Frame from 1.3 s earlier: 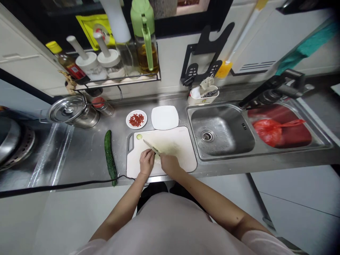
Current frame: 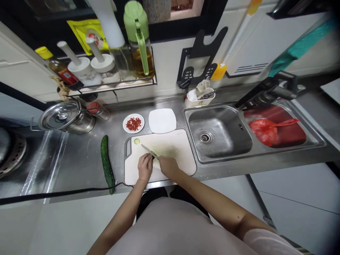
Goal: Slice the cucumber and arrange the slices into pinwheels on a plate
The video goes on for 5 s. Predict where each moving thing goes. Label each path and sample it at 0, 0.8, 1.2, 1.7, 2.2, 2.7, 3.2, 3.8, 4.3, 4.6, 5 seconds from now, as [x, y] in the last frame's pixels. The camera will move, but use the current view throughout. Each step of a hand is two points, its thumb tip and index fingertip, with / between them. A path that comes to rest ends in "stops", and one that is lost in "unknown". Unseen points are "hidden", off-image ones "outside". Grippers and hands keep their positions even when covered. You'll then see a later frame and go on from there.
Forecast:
kitchen knife with black handle: [153, 154] [152, 153] [152, 153] [152, 152] [166, 154] [173, 157] [173, 159] [175, 156] [175, 156] [175, 152] [162, 157]
thin cucumber slice: hidden hidden hidden hidden [162, 152] [164, 154] [155, 147] [139, 141] stops
left hand: [150, 158]/[153, 155] [150, 158]/[153, 155] [151, 158]/[153, 154] [151, 158]/[152, 154] [141, 155]/[139, 149] [163, 154]/[162, 151] [154, 148]/[153, 148] [137, 141]/[139, 140] [136, 141]/[137, 140] [133, 141]/[134, 139] [151, 157]/[153, 155]
right hand: [162, 162]/[160, 162] [162, 161]/[160, 161] [161, 160]/[160, 161] [161, 159]/[159, 160] [175, 157]/[170, 153] [179, 158]/[173, 151] [182, 159]/[177, 153] [185, 159]/[181, 152] [184, 159]/[181, 152] [183, 157]/[180, 153] [168, 161]/[170, 162]

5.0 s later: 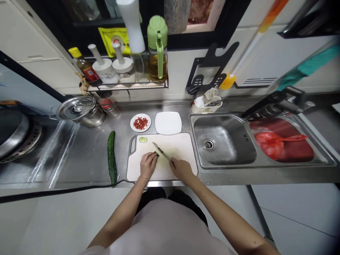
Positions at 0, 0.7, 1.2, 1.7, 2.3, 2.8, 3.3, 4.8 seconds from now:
kitchen knife with black handle: [166, 157] [162, 159] [161, 157] [158, 155] [159, 155] [157, 154] stops
right hand: [171, 162]/[173, 163] [167, 164]/[168, 164] [167, 165]/[167, 165] [166, 163]/[164, 163] [166, 164]/[165, 163] [165, 162]/[163, 162] [165, 161]/[163, 161] [164, 158]/[162, 159]

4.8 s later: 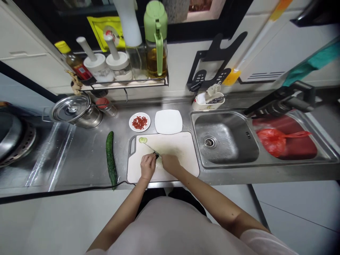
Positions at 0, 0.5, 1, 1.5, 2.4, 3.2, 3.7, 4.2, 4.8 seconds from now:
kitchen knife with black handle: [157, 153] [165, 154] [177, 159] [179, 160] [179, 156] [176, 156] [165, 159] [162, 161] [160, 158]
thin cucumber slice: hidden [162, 152] [168, 155] [160, 147] [147, 140] stops
left hand: [154, 158]/[156, 154] [150, 156]/[150, 152] [166, 153]/[167, 151] [158, 146]/[158, 147] [144, 140]/[144, 140] [148, 156]/[149, 154] [155, 159]/[156, 155] stops
right hand: [165, 159]/[163, 160] [173, 158]/[171, 155] [182, 159]/[178, 152] [189, 162]/[185, 155] [188, 160]/[186, 153] [181, 158]/[179, 156] [171, 164]/[171, 162] [168, 167]/[168, 166] [169, 167]/[167, 167]

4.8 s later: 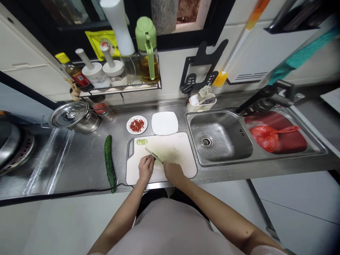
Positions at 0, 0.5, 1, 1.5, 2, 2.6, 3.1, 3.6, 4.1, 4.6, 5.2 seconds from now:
kitchen knife with black handle: [158, 158] [155, 157] [155, 156] [155, 156] [155, 155] [155, 155] [155, 155] [156, 154] [166, 156] [173, 163] [179, 161]
thin cucumber slice: hidden hidden hidden hidden hidden hidden hidden hidden [162, 150] [167, 156] [156, 147]
left hand: [152, 159]/[154, 157] [152, 159]/[154, 157] [152, 159]/[154, 157] [152, 159]/[154, 158] [152, 159]/[154, 157] [152, 159]/[154, 155] [152, 159]/[154, 155] [152, 158]/[154, 155] [146, 154]/[144, 149] [165, 153]/[166, 154] [154, 147]/[156, 147]
right hand: [167, 166]/[165, 167] [164, 164]/[162, 164] [164, 164]/[162, 164] [163, 163]/[162, 165] [163, 163]/[161, 163] [163, 161]/[161, 162] [163, 161]/[161, 161] [162, 160]/[162, 161] [172, 163]/[171, 152] [177, 169]/[175, 157] [185, 167]/[184, 158]

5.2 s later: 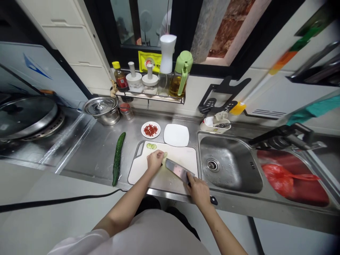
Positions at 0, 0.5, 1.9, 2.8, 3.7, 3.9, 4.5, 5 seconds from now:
kitchen knife with black handle: [183, 174] [185, 173] [169, 167] [163, 166] stops
thin cucumber slice: [165, 154] [157, 147] stops
left hand: [163, 154]/[164, 155] [154, 147]/[155, 147] [158, 165]/[160, 162] stops
right hand: [188, 182]/[188, 173] [190, 182]/[191, 174] [173, 174]/[173, 174] [171, 177]/[168, 177] [168, 175]/[167, 175] stops

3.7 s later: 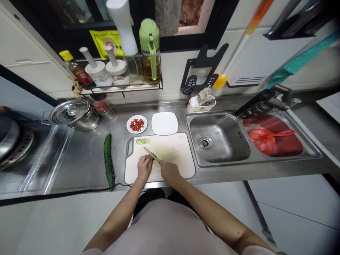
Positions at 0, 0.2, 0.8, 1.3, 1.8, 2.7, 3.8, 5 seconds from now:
kitchen knife with black handle: [156, 157] [154, 156] [155, 156] [155, 156] [154, 155] [153, 154] [152, 153] [166, 153]
left hand: [151, 159]/[153, 157] [151, 159]/[154, 158] [151, 159]/[153, 158] [150, 158]/[152, 157] [148, 157]/[151, 155] [151, 157]/[150, 154] [148, 155]/[149, 152] [142, 154]/[140, 148]
right hand: [164, 166]/[162, 166] [162, 164]/[161, 165] [163, 165]/[161, 164] [164, 164]/[162, 164] [162, 162]/[161, 162] [160, 161]/[159, 161] [161, 160]/[158, 160] [172, 162]/[171, 150]

